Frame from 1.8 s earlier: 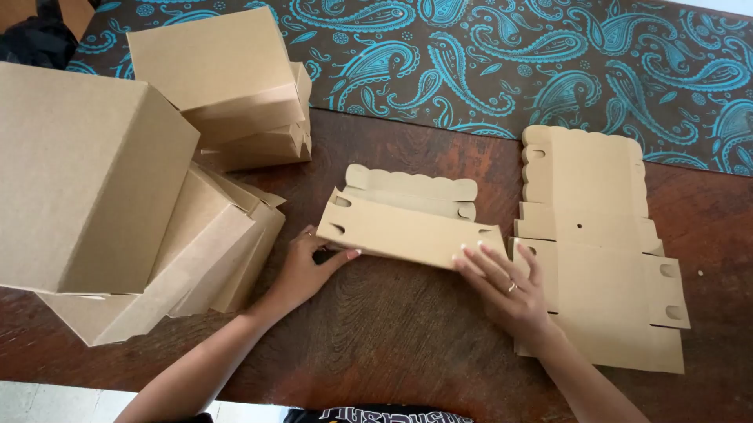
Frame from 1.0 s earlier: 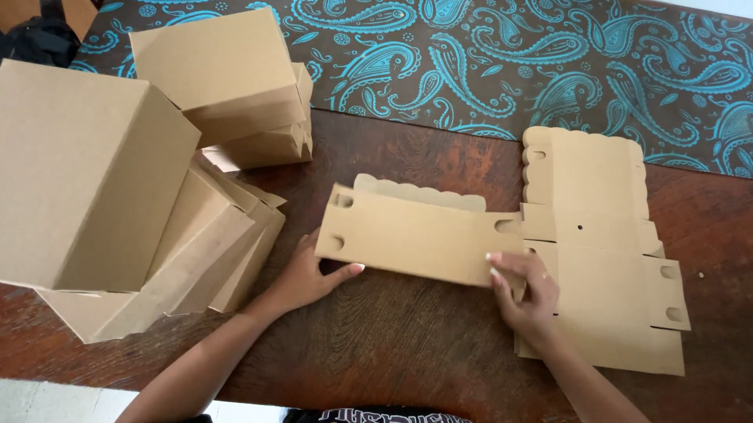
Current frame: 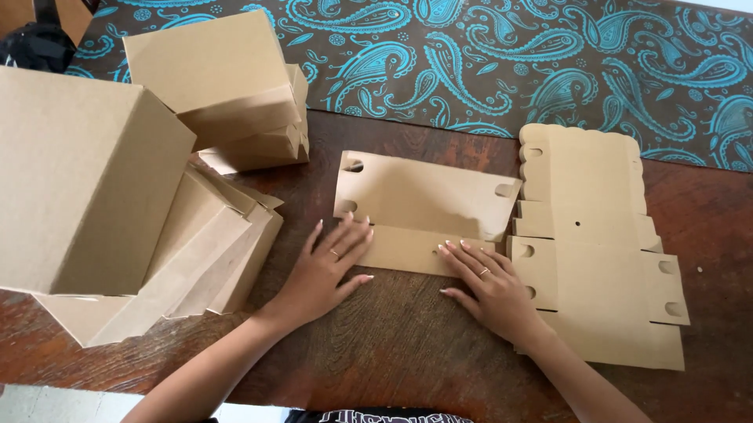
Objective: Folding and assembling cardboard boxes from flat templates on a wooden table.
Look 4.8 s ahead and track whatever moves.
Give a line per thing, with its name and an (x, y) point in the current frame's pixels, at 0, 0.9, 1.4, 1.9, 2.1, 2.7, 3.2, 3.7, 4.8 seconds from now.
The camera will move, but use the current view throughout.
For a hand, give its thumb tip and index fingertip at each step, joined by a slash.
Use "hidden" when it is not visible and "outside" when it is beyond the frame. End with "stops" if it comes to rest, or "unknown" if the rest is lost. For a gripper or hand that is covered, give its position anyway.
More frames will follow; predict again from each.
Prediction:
brown cardboard box template with scalloped edge: (425, 215) (427, 219) (432, 220) (420, 226) (423, 230) (423, 210) (425, 270) (483, 248) (408, 182)
left hand: (368, 279)/(373, 237) (355, 257)/(336, 245) (364, 272)/(341, 230) (371, 280)/(362, 263) (375, 279)/(371, 264) (355, 266)/(349, 283) (363, 337)/(372, 252) (351, 269)/(366, 287) (346, 263)/(345, 230)
right hand: (442, 290)/(440, 252) (484, 288)/(460, 276) (510, 287)/(486, 279) (501, 289)/(485, 282) (506, 282)/(487, 271) (469, 283)/(447, 266) (555, 322)/(550, 318) (659, 284)/(620, 249) (481, 260)/(505, 220)

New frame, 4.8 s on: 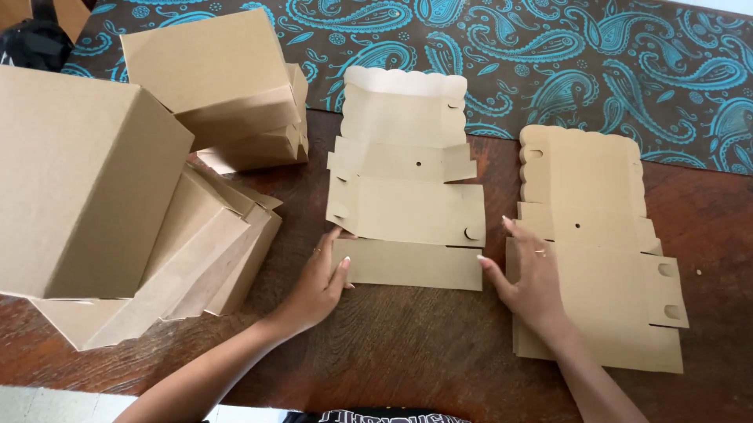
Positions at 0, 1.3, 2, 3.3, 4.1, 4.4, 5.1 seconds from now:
brown cardboard box template with scalloped edge: (407, 182) (415, 183) (411, 185) (417, 198) stops
left hand: (345, 265)/(344, 231) (372, 270)/(373, 260) (380, 274)/(342, 212) (385, 291)/(388, 265) (385, 292)/(385, 242) stops
right hand: (480, 261)/(504, 221) (453, 282)/(447, 266) (448, 278)/(458, 246) (443, 283)/(444, 258) (443, 282)/(449, 242) stops

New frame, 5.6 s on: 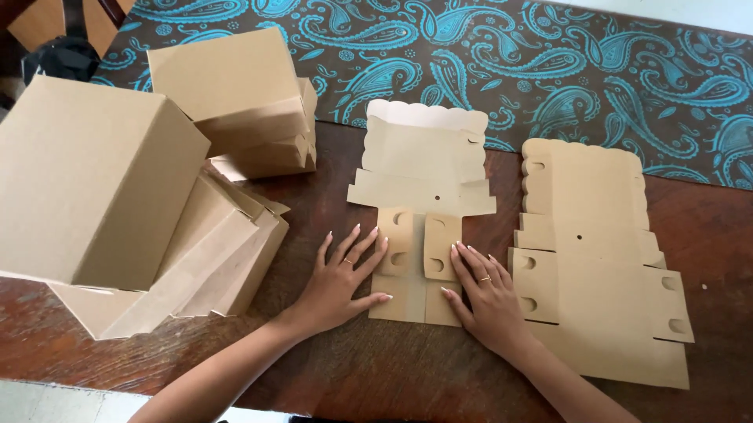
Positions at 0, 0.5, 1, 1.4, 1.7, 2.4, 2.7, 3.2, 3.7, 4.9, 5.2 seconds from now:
brown cardboard box template with scalloped edge: (421, 209) (422, 210) (421, 212) (419, 211) (420, 210) (414, 249) (414, 250) (423, 254) (422, 254) (432, 226) (427, 216)
left hand: (390, 297)/(389, 242) (391, 298)/(398, 250) (390, 299)/(395, 250) (391, 297)/(396, 250) (389, 297)/(393, 247) (379, 288)/(379, 281) (369, 264)/(325, 211) (393, 275)/(369, 214) (413, 294)/(409, 239) (424, 193)/(394, 156) (443, 214)/(423, 166)
right hand: (447, 290)/(452, 251) (446, 293)/(449, 253) (446, 292)/(448, 254) (446, 292)/(447, 253) (445, 292)/(447, 253) (444, 295)/(451, 294) (460, 281)/(483, 252) (442, 291)/(460, 238) (438, 292)/(437, 252) (460, 223)/(482, 173) (452, 200)/(448, 172)

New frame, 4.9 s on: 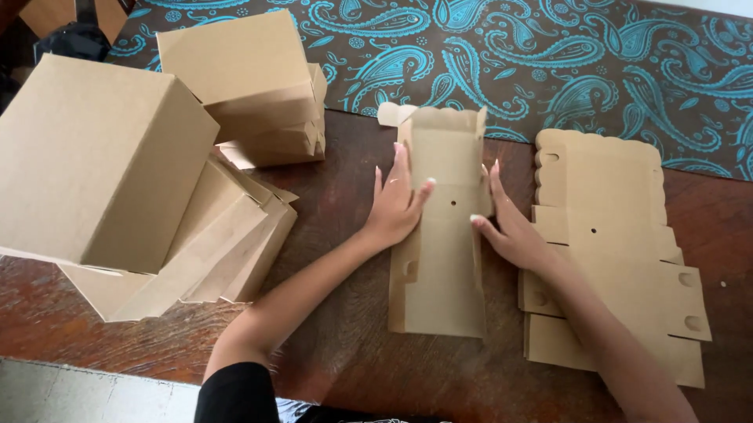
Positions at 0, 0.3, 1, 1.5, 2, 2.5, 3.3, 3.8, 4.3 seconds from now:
brown cardboard box template with scalloped edge: (440, 217) (435, 208) (435, 208) (436, 207) (436, 209) (437, 209) (436, 199) (432, 213) (417, 207)
left hand: (432, 183)/(402, 145) (451, 205)/(432, 156) (451, 200)/(438, 148) (449, 142)/(413, 96) (457, 155)/(426, 112) (429, 136)/(419, 112) (403, 304)/(407, 259) (390, 271)/(396, 258) (402, 292)/(396, 232)
right hand: (468, 215)/(492, 163) (461, 191)/(457, 163) (439, 145)/(461, 114) (441, 144)/(460, 115) (459, 145)/(467, 124) (453, 314)/(463, 243) (436, 317)/(446, 258) (460, 291)/(463, 285) (442, 300)/(447, 260)

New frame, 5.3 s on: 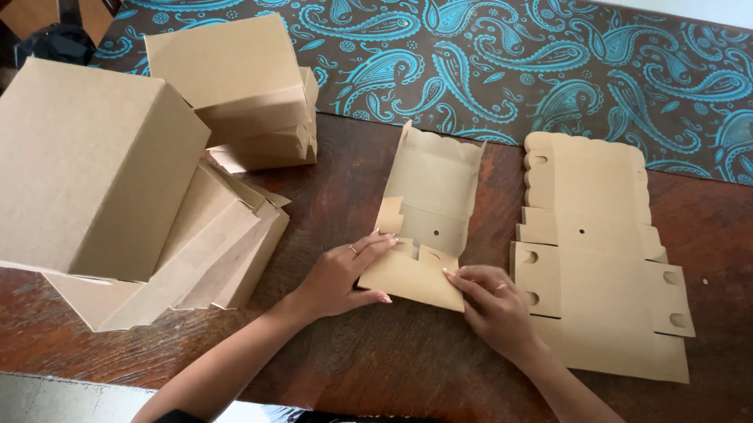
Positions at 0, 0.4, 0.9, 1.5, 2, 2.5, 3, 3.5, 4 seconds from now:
brown cardboard box template with scalloped edge: (426, 223) (434, 223) (437, 240) (431, 241) (436, 240) (434, 235) (426, 239) (424, 243) (430, 260)
left hand: (393, 300)/(395, 243) (391, 285)/(397, 250) (390, 272)/(391, 259) (396, 294)/(383, 278) (397, 296)/(397, 286) (396, 287)/(390, 280) (398, 292)/(392, 280) (401, 293)/(385, 272) (400, 319)/(402, 247)
right hand: (458, 291)/(450, 276) (472, 288)/(464, 286) (470, 278)/(477, 279) (475, 283)/(484, 292) (453, 304)/(449, 299) (456, 296)/(463, 287) (459, 296)/(446, 265) (461, 297)/(443, 272) (473, 288)/(479, 300)

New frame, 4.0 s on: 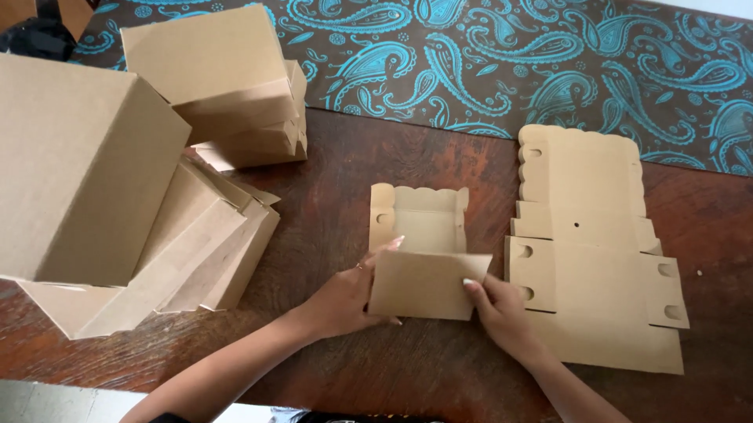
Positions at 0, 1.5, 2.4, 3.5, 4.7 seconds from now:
brown cardboard box template with scalloped edge: (424, 256) (420, 245) (418, 247) (431, 213) (467, 181)
left hand: (393, 317)/(395, 243) (395, 290)/(401, 269) (387, 282)/(392, 259) (391, 284)/(383, 249) (464, 204)/(458, 110)
right hand: (467, 284)/(474, 296) (444, 298)/(473, 239) (437, 315)/(482, 239) (449, 293)/(470, 269) (585, 119)/(579, 134)

